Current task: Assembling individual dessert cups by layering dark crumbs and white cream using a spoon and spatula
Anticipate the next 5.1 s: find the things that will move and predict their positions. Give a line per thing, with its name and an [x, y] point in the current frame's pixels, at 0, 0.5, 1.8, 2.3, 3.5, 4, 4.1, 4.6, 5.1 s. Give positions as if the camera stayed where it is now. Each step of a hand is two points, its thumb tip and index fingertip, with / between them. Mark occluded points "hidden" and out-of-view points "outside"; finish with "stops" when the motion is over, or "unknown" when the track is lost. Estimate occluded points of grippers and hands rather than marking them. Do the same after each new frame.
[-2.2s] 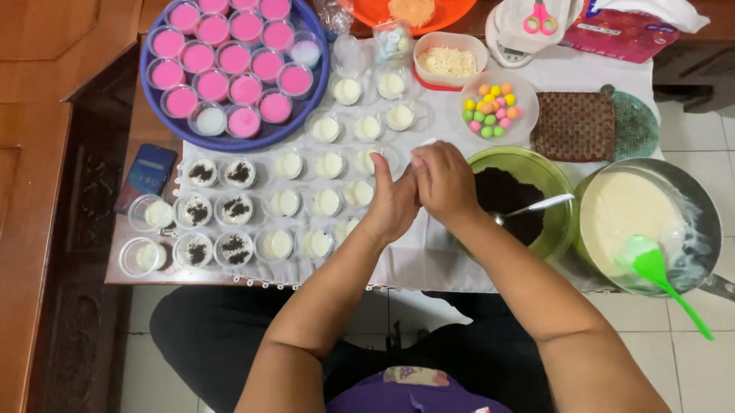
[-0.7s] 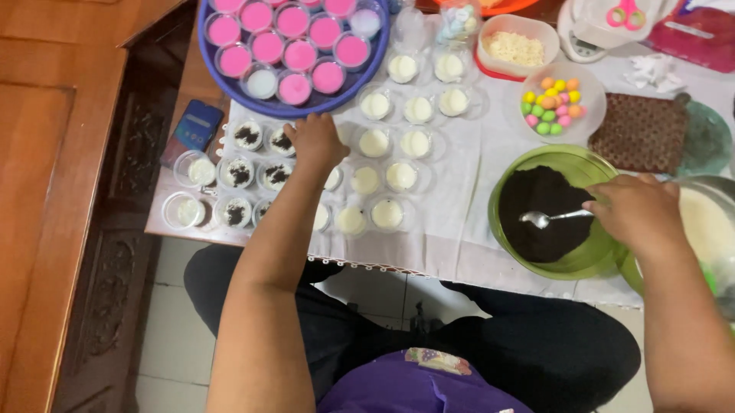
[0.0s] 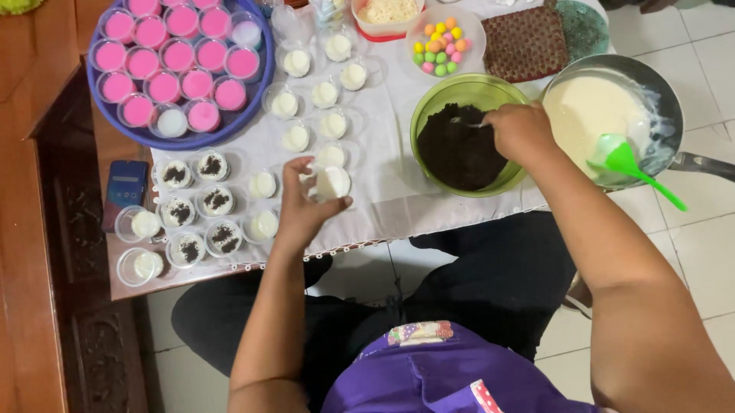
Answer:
metal spoon: [471, 124] [493, 159] [516, 155] [514, 144] [506, 171] [517, 172] [517, 174] [523, 176] [521, 156]
clear plastic dessert cup with cream: [330, 182] [389, 202] [421, 164] [462, 151] [467, 158] [469, 165] [465, 167] [461, 165] [426, 154]
left hand: [354, 202]/[312, 161] [405, 227]/[374, 178] [436, 190]/[417, 142] [474, 174]/[457, 128] [458, 179]/[448, 121] [461, 182]/[447, 134] [471, 180]/[440, 146] [467, 175]/[432, 152] [426, 160]/[411, 121]
right hand: [499, 123]/[490, 124] [504, 157]/[499, 156] [525, 160]/[523, 154] [528, 143]/[520, 146] [519, 171]/[518, 163] [520, 170]/[519, 164] [517, 171]/[516, 167] [513, 171]/[512, 166] [526, 155]/[522, 155]

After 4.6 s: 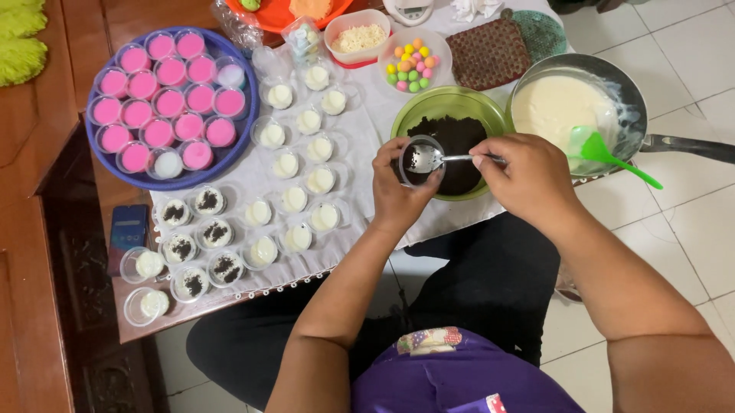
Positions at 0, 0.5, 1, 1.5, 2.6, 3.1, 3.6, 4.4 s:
metal spoon: [448, 158] [476, 146] [483, 110] stops
green spatula: [608, 156] [608, 156] [596, 149] [637, 85] [588, 157] [639, 122] [635, 102] [624, 102]
clear plastic dessert cup with cream: [421, 161] [393, 156] [408, 158] [429, 174] [446, 179] [521, 120] [552, 112] [544, 106]
left hand: [441, 171]/[403, 154] [400, 162]/[384, 128] [420, 183]/[399, 122] [436, 199]/[433, 149] [462, 209]/[440, 151] [531, 146]/[516, 96] [556, 141]/[549, 86] [553, 139]/[546, 81]
right hand: [480, 163]/[479, 158] [499, 147]/[496, 148] [617, 156]/[637, 148] [647, 96]/[653, 95] [600, 172]/[593, 173] [656, 157]/[657, 152] [646, 130]/[654, 128] [645, 135]/[651, 132]

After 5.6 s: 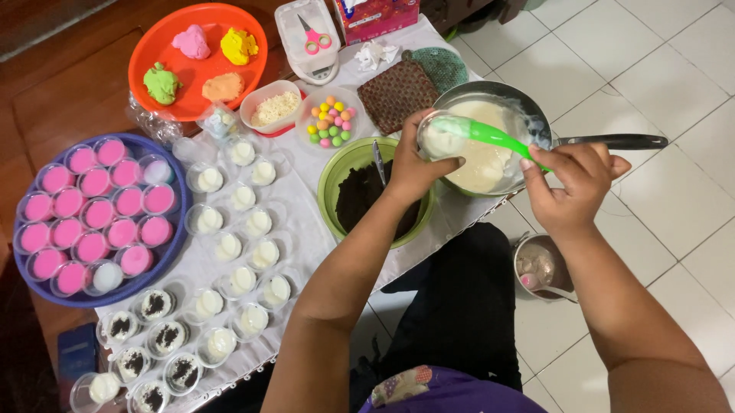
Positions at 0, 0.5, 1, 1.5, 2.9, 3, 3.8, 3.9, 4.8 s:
metal spoon: [379, 163] [379, 163] [379, 163] [379, 163] [358, 202] [361, 206] [278, 236] [273, 244] [353, 208]
green spatula: [491, 135] [489, 137] [498, 135] [524, 122] [521, 160] stops
clear plastic dessert cup with cream: [441, 138] [439, 143] [439, 146] [424, 151] [308, 230] [309, 231] [323, 212] [320, 212] [268, 235]
left hand: [457, 164]/[433, 113] [457, 168]/[436, 123] [457, 173]/[432, 123] [441, 168]/[415, 131] [336, 244]/[292, 213] [336, 245]/[293, 213] [349, 225]/[309, 192] [348, 224]/[307, 192] [293, 243]/[249, 217]
right hand: [525, 155]/[530, 151] [520, 157]/[526, 152] [521, 163]/[528, 154] [548, 154]/[552, 145] [398, 174]/[403, 176] [402, 181]/[408, 183] [377, 179]/[380, 176] [373, 183]/[377, 179] [419, 179]/[422, 178]

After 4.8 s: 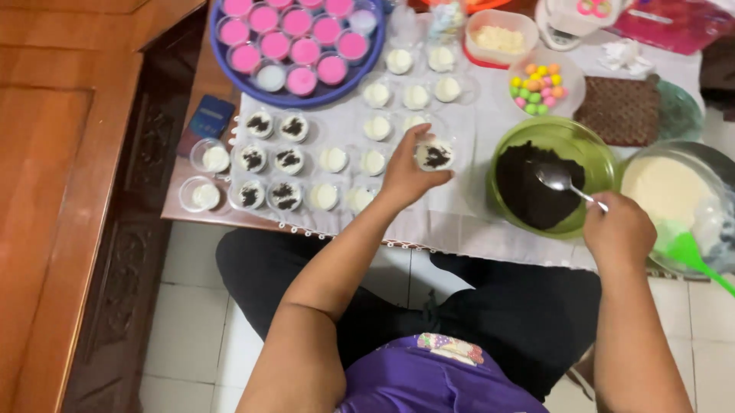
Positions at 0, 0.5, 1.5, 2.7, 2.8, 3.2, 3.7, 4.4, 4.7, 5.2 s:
metal spoon: [572, 189] [577, 184] [571, 174] [599, 181] [613, 175] [580, 190] [576, 192] stops
clear plastic dessert cup with cream: [434, 155] [331, 111] [339, 130] stops
clear plastic dessert cup with cream: [333, 159] [333, 159] [331, 146] [542, 174] [535, 165] [543, 179] [537, 180] [535, 181] [533, 181] [529, 182]
left hand: [447, 178]/[428, 128] [346, 124]/[315, 99] [347, 161]/[316, 126] [552, 203]/[549, 149] [549, 188]/[539, 146] [553, 213]/[557, 150] [551, 205]/[543, 154] [533, 208]/[531, 140] [551, 205]/[522, 160] [541, 208]/[519, 159]
right hand: [594, 206]/[595, 206] [604, 207]/[608, 206] [596, 189]/[592, 191] [618, 192]/[610, 199] [628, 194]/[620, 196] [603, 209]/[601, 206] [599, 215]/[595, 209] [598, 216]/[597, 210] [594, 215]/[591, 211] [595, 218]/[591, 213]

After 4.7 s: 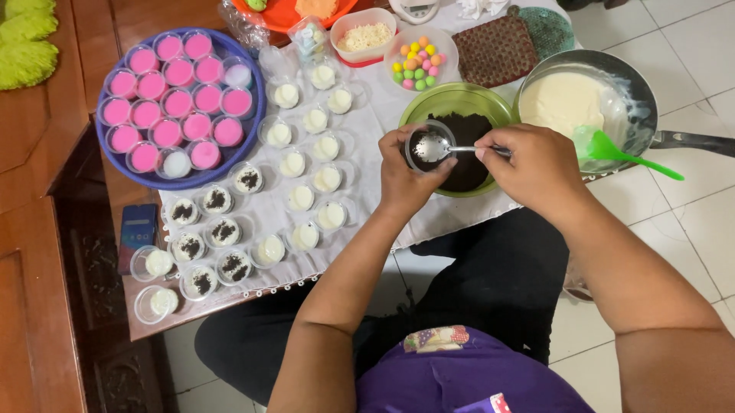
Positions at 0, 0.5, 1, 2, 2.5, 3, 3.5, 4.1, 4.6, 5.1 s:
metal spoon: [455, 149] [456, 150] [495, 126] [491, 132] stops
green spatula: [620, 155] [620, 155] [620, 155] [617, 126] [571, 141] [632, 118] [618, 108] [601, 106] [625, 106] [703, 106]
clear plastic dessert cup with cream: [431, 148] [429, 150] [404, 145] [460, 157] [461, 155] [528, 120] [561, 107] [549, 105] [554, 106] [532, 112]
left hand: [454, 163]/[409, 136] [449, 169]/[406, 136] [421, 162]/[386, 129] [473, 181]/[466, 130] [469, 182]/[459, 134] [538, 148]/[527, 94] [570, 139]/[562, 80] [565, 132]/[554, 82] [569, 133]/[558, 78] [548, 136]/[534, 85]
right hand: [487, 157]/[485, 154] [489, 159]/[486, 156] [527, 134]/[527, 131] [650, 131]/[653, 131] [600, 145]/[604, 154] [668, 140]/[666, 137] [655, 121]/[667, 112] [644, 121]/[654, 115] [661, 125]/[676, 119] [732, 136]/outside

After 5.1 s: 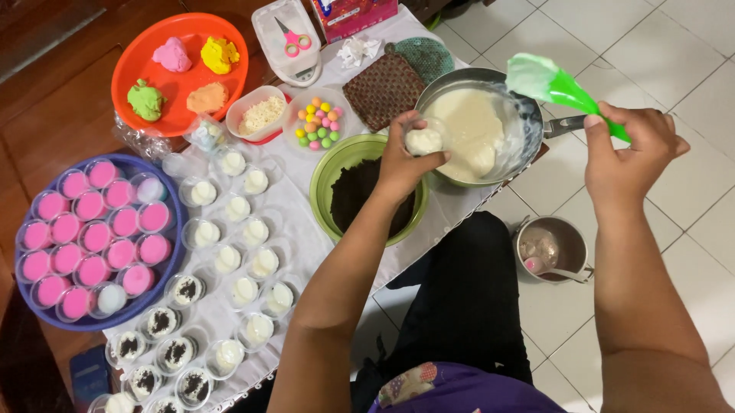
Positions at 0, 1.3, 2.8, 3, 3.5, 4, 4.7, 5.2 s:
metal spoon: [398, 165] [398, 165] [398, 165] [398, 165] [398, 165] [386, 177] [332, 189] [319, 204]
green spatula: [566, 92] [502, 148] [488, 129] [485, 127] [499, 148] [479, 156] stops
clear plastic dessert cup with cream: [424, 140] [405, 156] [428, 144] [427, 145] [350, 192] [305, 235] [320, 213] [309, 212]
left hand: [444, 158]/[418, 115] [424, 177]/[397, 131] [450, 169]/[417, 121] [451, 171]/[417, 123] [372, 209]/[333, 175] [336, 247]/[286, 218] [346, 224]/[301, 194] [337, 225]/[293, 197]
right hand: [591, 118]/[597, 106] [540, 151]/[530, 159] [523, 141]/[528, 132] [522, 142]/[527, 128] [527, 155]/[531, 151] [402, 157]/[404, 160] [368, 173]/[363, 173] [358, 185]/[353, 186]

